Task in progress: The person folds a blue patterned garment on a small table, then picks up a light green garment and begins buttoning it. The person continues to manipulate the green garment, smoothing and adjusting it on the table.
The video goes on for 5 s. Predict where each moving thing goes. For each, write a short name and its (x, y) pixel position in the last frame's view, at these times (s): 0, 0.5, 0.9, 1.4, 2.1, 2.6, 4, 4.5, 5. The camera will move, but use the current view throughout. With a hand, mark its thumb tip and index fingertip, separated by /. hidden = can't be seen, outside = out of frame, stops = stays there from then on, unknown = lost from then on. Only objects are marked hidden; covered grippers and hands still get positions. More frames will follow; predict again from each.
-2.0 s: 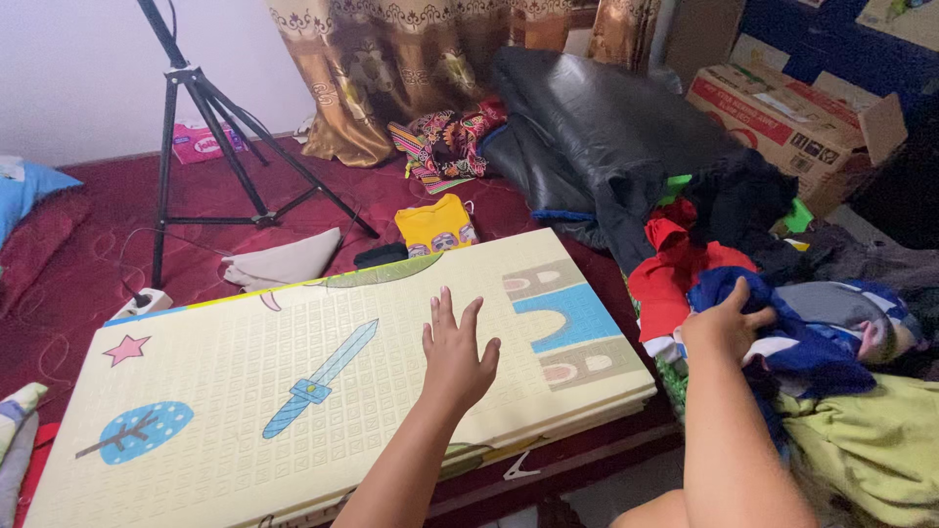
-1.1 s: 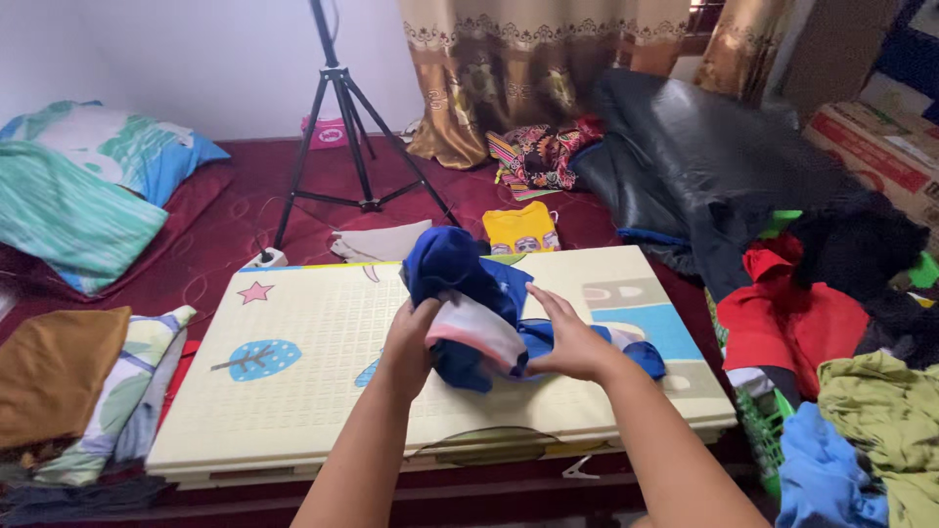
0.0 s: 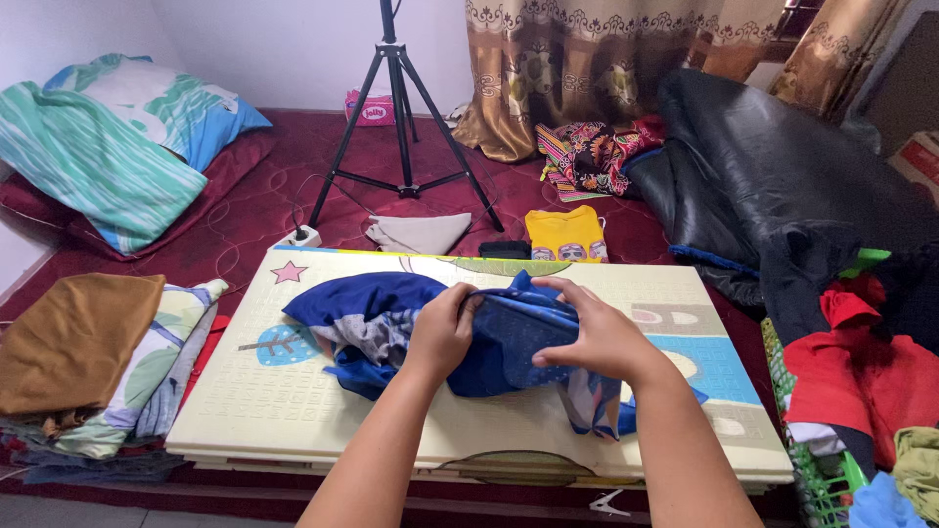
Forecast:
blue patterned scarf: (491, 340) (531, 328) (509, 355) (519, 340) (521, 270) (523, 364) (554, 332) (549, 327) (524, 361)
left hand: (480, 301)/(478, 294) (396, 291)/(390, 267) (457, 303)/(460, 272) (330, 298)/(327, 285) (338, 281)/(343, 249) (409, 445)/(428, 441) (400, 346)/(390, 302) (310, 312)/(320, 298) (297, 312)/(315, 310)
right hand: (541, 360)/(539, 282) (683, 286)/(691, 252) (569, 323)/(546, 279) (723, 294)/(720, 264) (727, 266)/(705, 250) (651, 351)/(646, 339) (785, 286)/(757, 281) (832, 288)/(793, 266) (700, 330)/(714, 336)

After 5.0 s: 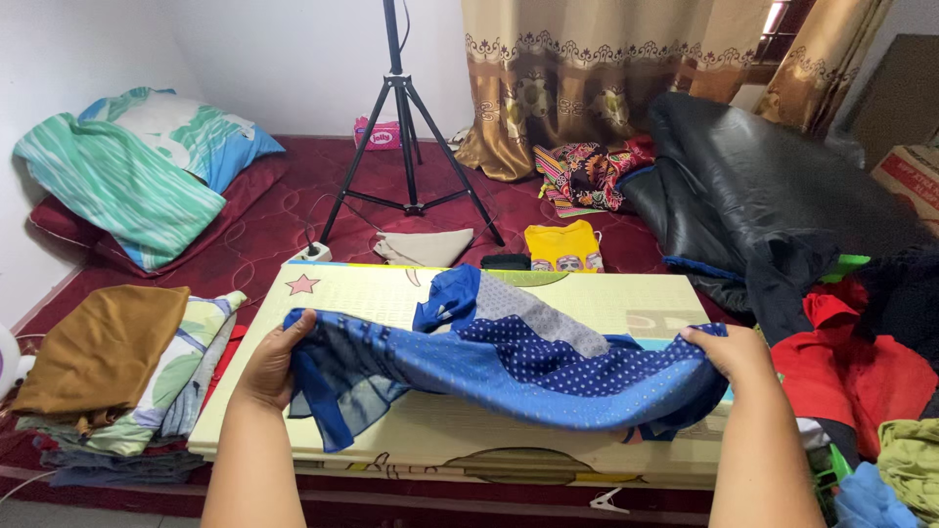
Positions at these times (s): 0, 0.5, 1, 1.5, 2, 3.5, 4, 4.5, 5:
blue patterned scarf: (521, 364) (504, 327) (508, 296) (477, 249) (512, 379) (532, 359) (552, 367) (544, 387) (527, 378)
left hand: (309, 315)/(325, 315) (337, 342)/(324, 344) (308, 212)/(315, 215) (260, 262)/(264, 270) (316, 300)/(288, 282) (510, 309)/(502, 295) (488, 334)/(500, 308) (491, 350)/(481, 319) (388, 325)/(358, 276)
right hand: (688, 335)/(703, 342) (666, 331)/(682, 336) (696, 213)/(666, 220) (773, 264)/(758, 268) (697, 295)/(682, 296) (734, 308)/(717, 318) (788, 293)/(779, 306) (749, 295)/(745, 285) (749, 287)/(747, 275)

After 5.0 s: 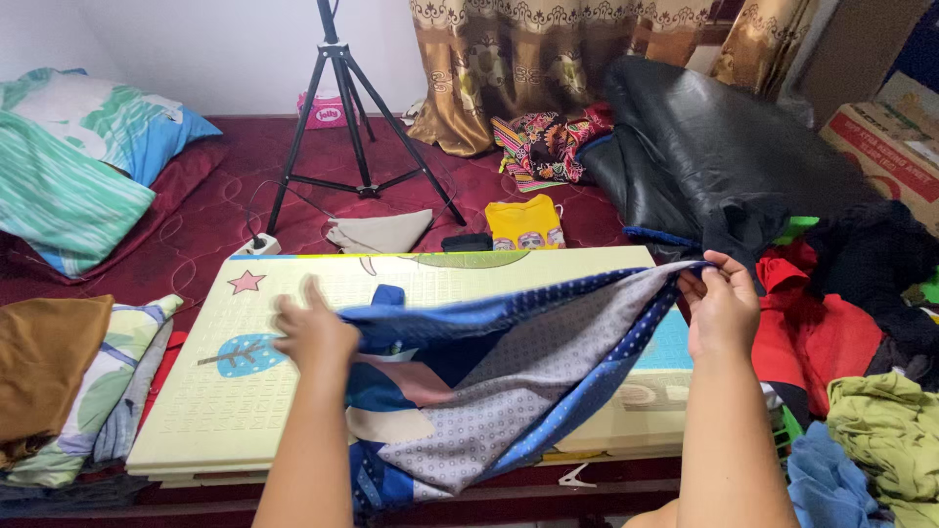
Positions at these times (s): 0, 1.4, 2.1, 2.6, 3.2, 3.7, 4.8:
blue patterned scarf: (491, 374) (514, 380) (511, 391) (511, 401) (510, 396) (530, 367) (510, 388)
left hand: (343, 327)/(306, 278) (507, 347)/(495, 340) (448, 370)/(446, 358) (429, 379)/(427, 371) (471, 336)/(467, 330) (444, 307)/(441, 292) (429, 302)/(404, 306)
right hand: (708, 267)/(706, 255) (676, 288)/(682, 262) (618, 371)/(624, 366) (638, 344)/(636, 321) (639, 345)/(660, 325) (718, 298)/(727, 287) (538, 336)/(546, 325)

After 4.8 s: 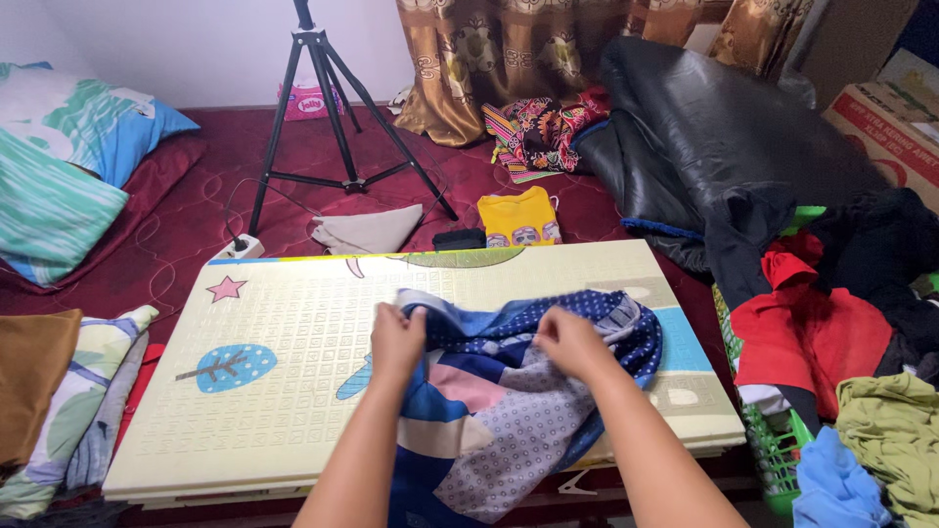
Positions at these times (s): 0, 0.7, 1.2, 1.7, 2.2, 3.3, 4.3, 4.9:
blue patterned scarf: (506, 396) (506, 380) (503, 389) (504, 389) (483, 384) (480, 413) stops
left hand: (418, 308)/(393, 313) (435, 373)/(424, 360) (367, 372)/(350, 357) (272, 351)/(276, 337) (387, 360)/(389, 352) (464, 396)/(466, 388) (439, 402)/(421, 381) (440, 388)/(433, 382)
right hand: (534, 340)/(543, 328) (583, 290)/(585, 280) (592, 338)/(595, 320) (560, 355)/(561, 348) (542, 364)/(555, 378) (473, 378)/(461, 360) (497, 382)/(499, 363) (506, 319)/(510, 315)

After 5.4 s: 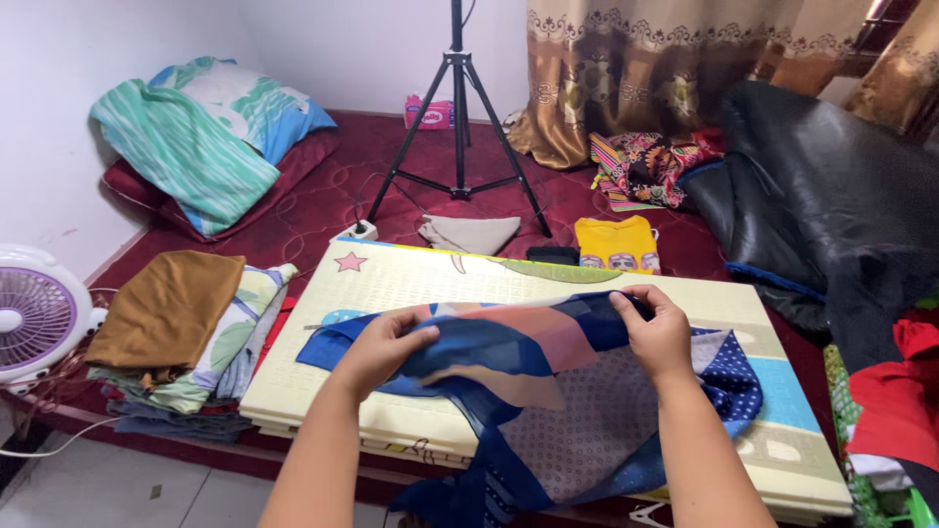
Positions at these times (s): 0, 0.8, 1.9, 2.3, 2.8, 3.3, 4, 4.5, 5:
blue patterned scarf: (550, 393) (546, 394) (542, 366) (542, 367) (546, 372) (544, 369) (546, 379) (539, 376) (559, 342)
left hand: (434, 335)/(439, 334) (397, 368)/(388, 375) (361, 310)/(349, 304) (421, 335)/(415, 314) (430, 335)/(424, 318) (426, 308)/(422, 306) (435, 330)/(426, 312) (431, 334)/(428, 318) (346, 230)/(350, 218)
right hand: (615, 297)/(621, 294) (601, 309)/(607, 305) (541, 301)/(547, 301) (594, 315)/(591, 310) (644, 332)/(646, 332) (663, 319)/(664, 317) (715, 357)/(721, 339) (712, 348)/(728, 342) (773, 300)/(790, 300)

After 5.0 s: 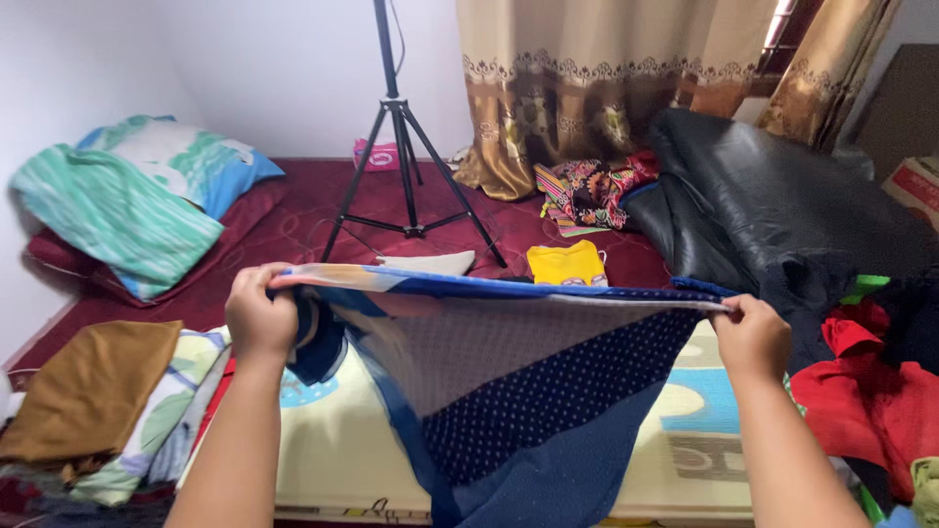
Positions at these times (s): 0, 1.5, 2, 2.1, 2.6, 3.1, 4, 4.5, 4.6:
blue patterned scarf: (514, 374) (504, 342) (521, 405) (550, 429) (503, 394) (460, 342) (471, 333) (455, 272) (466, 274)
left hand: (282, 283)/(286, 270) (215, 244)/(238, 235) (336, 353)/(373, 338) (349, 354)/(387, 340) (285, 331)/(335, 315) (304, 289)/(325, 278) (289, 230)/(307, 234) (269, 154)/(242, 129) (264, 173)/(283, 151)
right hand: (711, 308)/(726, 306) (774, 254)/(750, 249) (755, 258)/(737, 266) (758, 256)/(744, 263) (766, 264)/(739, 275) (729, 271)/(719, 265) (820, 208)/(812, 209) (832, 195)/(827, 196) (857, 184)/(849, 187)

